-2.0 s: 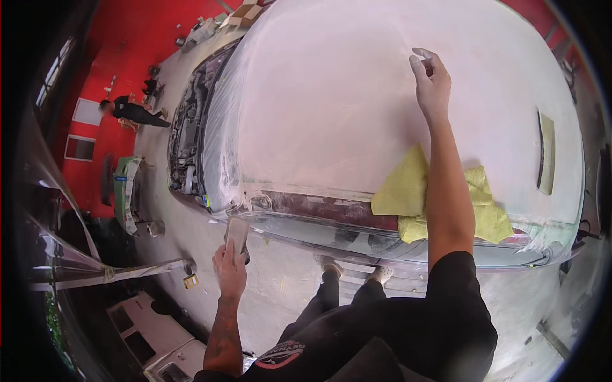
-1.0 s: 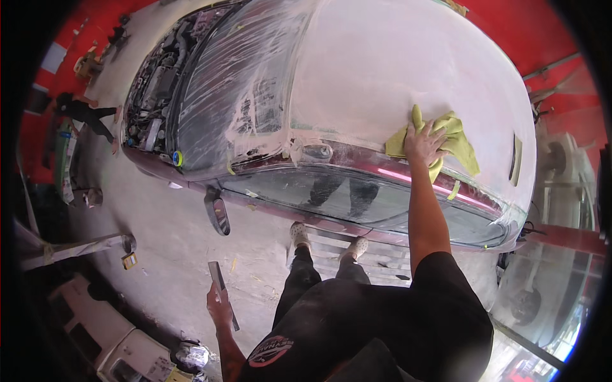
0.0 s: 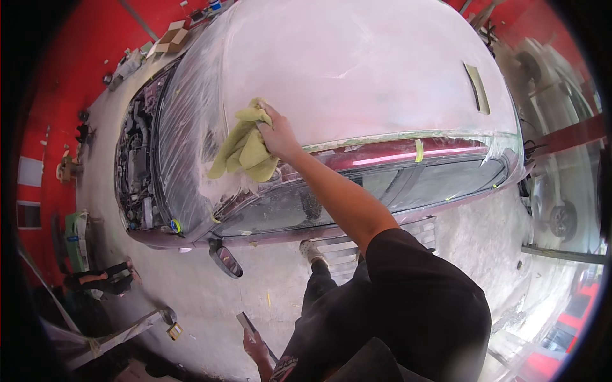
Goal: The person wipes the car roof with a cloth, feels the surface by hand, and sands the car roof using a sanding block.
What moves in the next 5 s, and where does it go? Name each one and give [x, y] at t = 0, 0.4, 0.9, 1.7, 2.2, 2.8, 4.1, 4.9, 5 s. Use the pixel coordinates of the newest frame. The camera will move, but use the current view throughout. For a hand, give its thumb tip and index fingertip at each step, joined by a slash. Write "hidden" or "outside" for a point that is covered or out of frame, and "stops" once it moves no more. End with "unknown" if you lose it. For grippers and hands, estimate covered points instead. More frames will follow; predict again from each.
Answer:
yellow-green cloth: [245, 145] [425, 106] [422, 82] [211, 127] [362, 79] [436, 77] [406, 43] [285, 17] [272, 22]
long sanding block: [256, 338] [265, 266] [265, 308] [247, 291] [306, 176] [313, 167] [311, 169] [321, 163] [323, 164]
sandpaper strip: [476, 88] [476, 88] [476, 88] [476, 88] [476, 88] [476, 88] [476, 88] outside outside
left hand: [256, 333]/[244, 329] [269, 268]/[250, 250] [271, 305]/[251, 295] [256, 295]/[232, 283] [309, 187]/[302, 144] [316, 171]/[307, 133] [315, 173]/[306, 138] [328, 179]/[317, 139] [329, 180]/[319, 139]
right hand: [259, 125]/[260, 104] [453, 93]/[453, 80] [409, 88]/[428, 78] [210, 129]/[207, 120] [378, 72]/[371, 68] [422, 66]/[437, 65] [418, 33]/[413, 30] [278, 20]/[287, 6] [263, 25]/[271, 12]

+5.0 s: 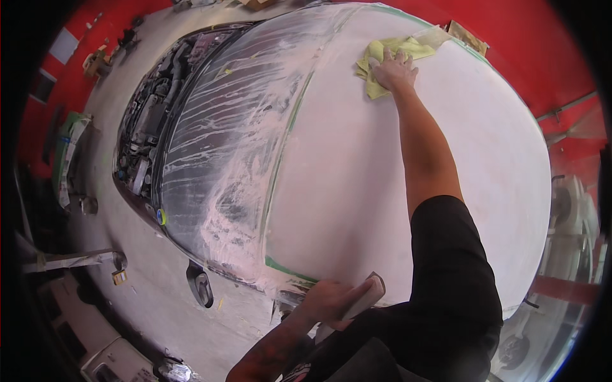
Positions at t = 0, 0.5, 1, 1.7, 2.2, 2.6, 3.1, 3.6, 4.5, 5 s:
yellow-green cloth: [388, 63] [344, 60] [324, 78] [306, 165] [278, 229] [234, 284] [358, 339] outside [522, 266] [521, 254]
long sanding block: [356, 305] [358, 305] [356, 302] [334, 337] [251, 336] [254, 334] [236, 325] [222, 317] [438, 311] [486, 291]
sandpaper strip: [433, 38] [327, 54] stops
left hand: [351, 320]/[367, 278] [354, 316]/[372, 279] [357, 315]/[373, 277] [332, 343]/[349, 319] [255, 340]/[242, 309] [258, 341]/[247, 314] [239, 327]/[226, 303] [224, 313]/[217, 296] [449, 299]/[439, 273] [469, 257]/[469, 228]
right hand: [377, 61]/[394, 48] [336, 66]/[337, 49] [327, 91]/[310, 75] [304, 186]/[287, 169] [291, 258]/[270, 239] [234, 281]/[224, 264] [365, 334]/[366, 314] outside [506, 305]/[506, 296] [424, 287]/[432, 280]

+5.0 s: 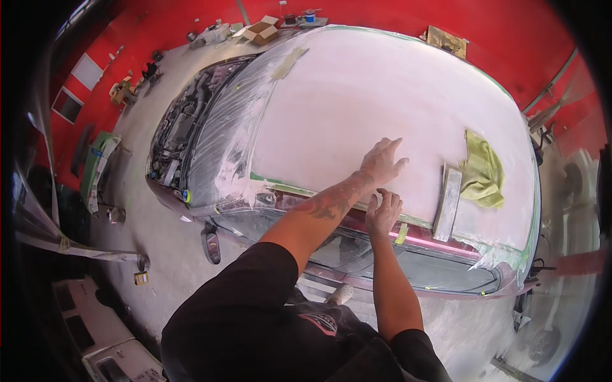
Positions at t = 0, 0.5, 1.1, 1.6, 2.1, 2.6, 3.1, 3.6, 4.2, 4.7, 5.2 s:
sandpaper strip: [288, 63] [288, 63] [254, 65] [195, 181] [367, 246] [471, 223] [485, 204] stops
left hand: [403, 161]/[396, 139] [287, 90]/[282, 82] [250, 79]/[244, 76] [196, 206]/[191, 197] [320, 285]/[325, 260] [334, 293]/[331, 272] [301, 262]/[292, 237] [310, 227]/[329, 217] [287, 273]/[271, 259] [250, 270]/[234, 257] [323, 143]/[314, 121]
right hand: [376, 199]/[381, 192] [368, 201]/[377, 198] [369, 203]/[376, 198] [364, 190]/[374, 187] [359, 266]/[355, 255] [459, 239]/[460, 233] [421, 220]/[405, 212] [359, 273]/[350, 219] [379, 238]/[360, 223] [385, 186]/[405, 183] [389, 202]/[411, 198]

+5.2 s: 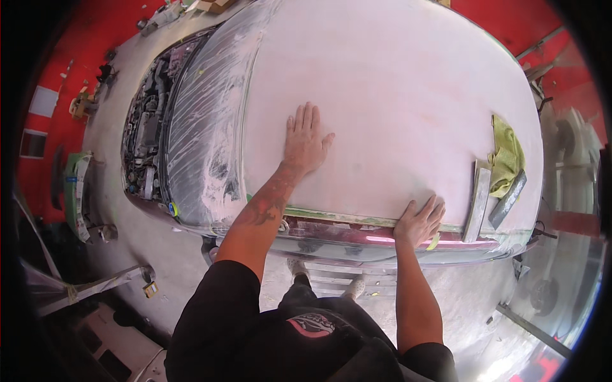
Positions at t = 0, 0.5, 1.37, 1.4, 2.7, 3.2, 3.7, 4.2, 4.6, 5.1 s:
left hand: [329, 137]/[313, 109] [331, 55]/[313, 38] [307, 101]/[291, 77] [307, 101]/[291, 77] [291, 141]/[271, 116] [283, 112]/[267, 88] [323, 42]/[304, 27] [384, 96]/[374, 67] [382, 120]/[381, 89] [388, 57]/[376, 35]
right hand: [413, 201]/[435, 195] [407, 212]/[430, 204] [410, 209]/[433, 200] [410, 210]/[433, 201] [415, 199]/[435, 191] [415, 211]/[435, 202] [410, 215]/[433, 207] [410, 209]/[432, 200] [409, 209]/[432, 200] [401, 213]/[425, 203]

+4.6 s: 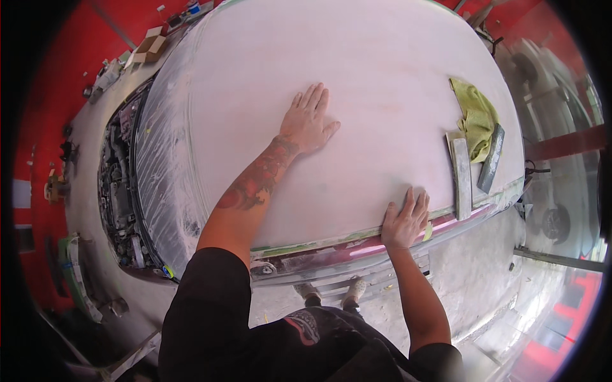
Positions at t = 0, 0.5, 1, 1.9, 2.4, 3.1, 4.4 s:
left hand: [336, 125]/[325, 92] [324, 55]/[304, 36] [314, 117]/[295, 90] [314, 136]/[290, 110] [279, 170]/[254, 143] unknown

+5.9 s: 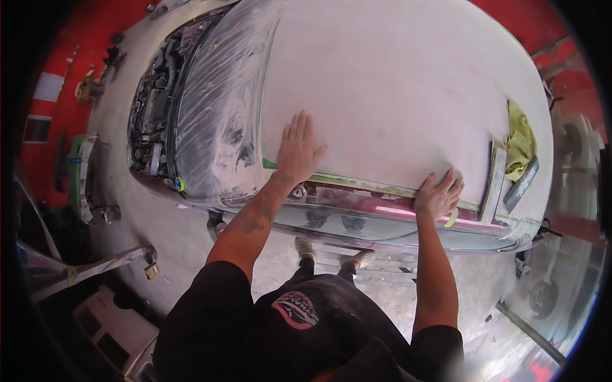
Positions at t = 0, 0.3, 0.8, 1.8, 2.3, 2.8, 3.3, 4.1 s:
left hand: [323, 144]/[307, 114] [327, 125]/[310, 96] [355, 70]/[337, 46] [410, 169]/[413, 135] [380, 133]/[369, 100] [371, 186]/[370, 151] [403, 148]/[395, 115] [366, 184]/[362, 148]
right hand: [433, 175]/[453, 169] [431, 178]/[451, 172] [426, 180]/[447, 174] stops

